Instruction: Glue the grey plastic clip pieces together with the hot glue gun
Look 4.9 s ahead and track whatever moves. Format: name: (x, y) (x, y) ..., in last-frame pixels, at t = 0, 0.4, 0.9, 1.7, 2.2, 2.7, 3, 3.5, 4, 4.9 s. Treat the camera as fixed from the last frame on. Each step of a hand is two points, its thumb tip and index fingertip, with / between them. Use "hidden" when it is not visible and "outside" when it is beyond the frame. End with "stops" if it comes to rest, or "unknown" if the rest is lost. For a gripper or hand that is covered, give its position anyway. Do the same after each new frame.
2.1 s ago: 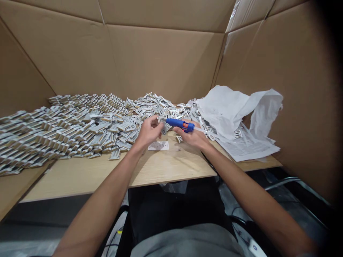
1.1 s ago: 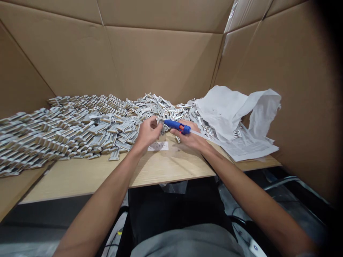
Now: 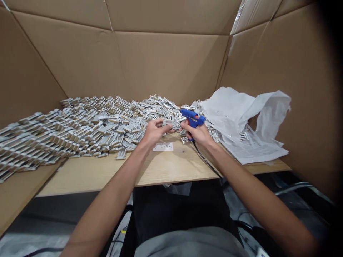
blue hot glue gun: (192, 117) (195, 117) (199, 114) (197, 114) (196, 114) (197, 114) (196, 114) (196, 114) (179, 135) (189, 121)
grey plastic clip piece: (168, 125) (174, 126) (155, 117) hidden hidden hidden hidden hidden hidden hidden
grey plastic clip piece: hidden hidden hidden hidden hidden hidden hidden (155, 120) (151, 114) (169, 127)
left hand: (174, 125)/(171, 124) (174, 130)/(175, 124) (157, 119)/(156, 120) (136, 122)/(137, 119) (141, 120)/(138, 120) (146, 128)/(142, 125) (143, 132)/(142, 128) (153, 126)/(153, 124) (157, 114)/(154, 118) (179, 134)/(174, 126)
right hand: (180, 123)/(183, 126) (182, 122)/(187, 124) (185, 118)/(190, 121) (184, 118)/(189, 121) (184, 119)/(189, 122) (183, 119)/(188, 121) (184, 119)/(188, 122) (184, 119)/(188, 121) (179, 150)/(178, 142) (177, 132)/(182, 133)

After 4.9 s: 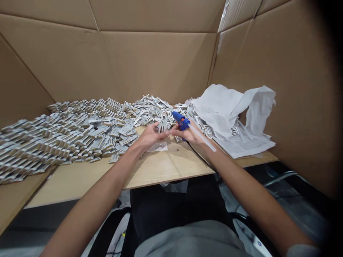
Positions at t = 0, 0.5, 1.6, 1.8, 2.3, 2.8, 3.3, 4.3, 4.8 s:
blue hot glue gun: (181, 120) (193, 113) (203, 108) (203, 108) (197, 110) (185, 118) (181, 121) (179, 121) (174, 126)
grey plastic clip piece: (162, 127) (166, 134) (174, 139) (174, 145) (166, 130) (171, 134) (170, 134) (159, 125) (158, 126)
left hand: (172, 133)/(167, 126) (176, 144)/(171, 137) (175, 144)/(179, 144) (178, 149)/(179, 145) (172, 134)/(168, 133) (172, 139)/(176, 134) (169, 144)/(178, 138) (164, 129)/(164, 127) (162, 127)/(162, 124)
right hand: (169, 131)/(175, 132) (182, 121)/(186, 119) (188, 114)/(196, 113) (188, 114)/(197, 113) (183, 117)/(190, 116) (175, 127)/(179, 124) (173, 129)/(179, 129) (172, 126)/(176, 128) (168, 130)/(169, 132)

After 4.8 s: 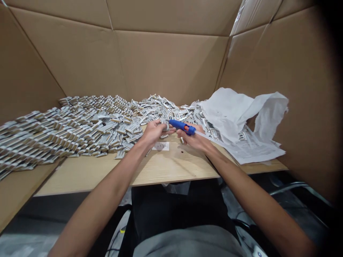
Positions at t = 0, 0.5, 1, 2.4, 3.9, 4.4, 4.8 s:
blue hot glue gun: (182, 126) (182, 126) (181, 126) (191, 118) (185, 124) stops
left hand: (169, 126)/(169, 124) (171, 129)/(172, 124) (172, 129)/(173, 125) (168, 126)/(160, 119) (168, 126)/(168, 124) stops
right hand: (176, 130)/(176, 132) (176, 130)/(175, 130) (176, 131)/(174, 129) (184, 121)/(188, 127) (179, 126)/(186, 136) stops

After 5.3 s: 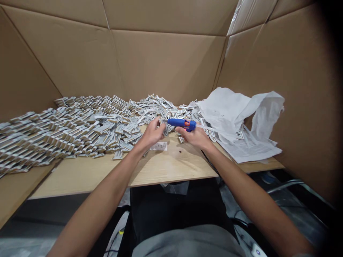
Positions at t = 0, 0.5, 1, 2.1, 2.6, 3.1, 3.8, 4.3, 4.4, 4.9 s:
blue hot glue gun: (181, 124) (178, 129) (188, 119) (178, 131) (169, 143) (188, 119) (182, 122) (182, 122) (185, 120) (193, 116)
grey plastic clip piece: hidden hidden hidden (153, 132) (150, 125) (157, 121) (171, 131) (171, 130) stops
left hand: (166, 125)/(164, 125) (165, 125)/(163, 127) (163, 124)/(161, 124) (154, 137)/(154, 134) (152, 128)/(151, 129) (164, 124)/(162, 122) (171, 131)/(175, 127) (172, 134)/(176, 129) (172, 133)/(175, 131) (171, 131)/(173, 130)
right hand: (175, 128)/(184, 134) (171, 133)/(179, 136) (180, 123)/(187, 128) (174, 145)/(174, 139) (173, 157)/(171, 151) (175, 130)/(179, 128) (174, 130)/(176, 129) (177, 126)/(179, 129) (181, 124)/(184, 127) (182, 121)/(186, 121)

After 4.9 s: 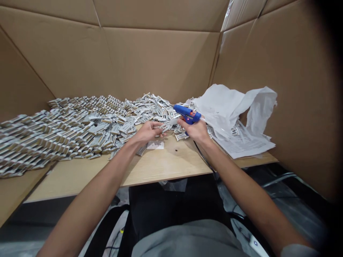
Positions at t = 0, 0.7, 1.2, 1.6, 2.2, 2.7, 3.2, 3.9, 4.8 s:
blue hot glue gun: (188, 114) (178, 120) (180, 119) (177, 121) (175, 124) (174, 124) (172, 126) (188, 112) (176, 122)
grey plastic clip piece: (167, 126) (167, 127) (166, 124) (157, 123) (159, 121) (158, 121) (157, 121) stops
left hand: (166, 130)/(169, 129) (171, 131)/(172, 131) (171, 131)/(167, 124) (162, 120)/(160, 121) (164, 126)/(161, 119) (163, 126)/(162, 118) (162, 127)/(161, 120) (162, 123)/(155, 118) (160, 122)/(158, 121)
right hand: (177, 120)/(181, 120) (174, 124)/(179, 126) (174, 121)/(180, 123) (169, 125)/(172, 126) (167, 127)/(168, 126) (167, 128)/(171, 131) (165, 131)/(172, 133) (180, 113)/(184, 121) (169, 127)/(176, 131)

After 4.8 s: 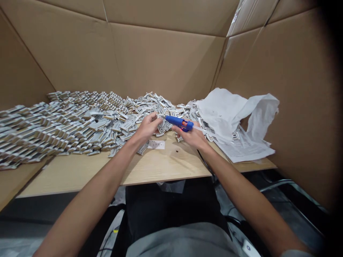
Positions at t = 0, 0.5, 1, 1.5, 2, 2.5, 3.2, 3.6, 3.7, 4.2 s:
blue hot glue gun: (180, 123) (180, 124) (180, 124) (175, 127) (195, 114) (187, 117) (175, 132) (173, 136) (174, 135) (186, 119)
grey plastic clip piece: (160, 118) (160, 118) (160, 118) (159, 118) (152, 116) hidden hidden hidden hidden hidden
grey plastic clip piece: hidden hidden hidden hidden hidden hidden (157, 130) (156, 129) (156, 127) (161, 119)
left hand: (164, 122)/(161, 121) (163, 121)/(161, 122) (162, 121)/(160, 122) (160, 122)/(157, 124) (154, 118)/(150, 122) (119, 110)/(113, 109) (155, 136)/(155, 135) (152, 135)/(151, 134) (153, 133)/(151, 133) (165, 121)/(162, 124)
right hand: (172, 127)/(178, 131) (172, 128)/(181, 132) (172, 127)/(180, 132) (168, 131)/(178, 135) (185, 116)/(190, 125) (181, 118)/(186, 125) (173, 146)/(173, 141) (176, 149)/(175, 146) (176, 147)/(177, 145) (176, 126)/(177, 126)

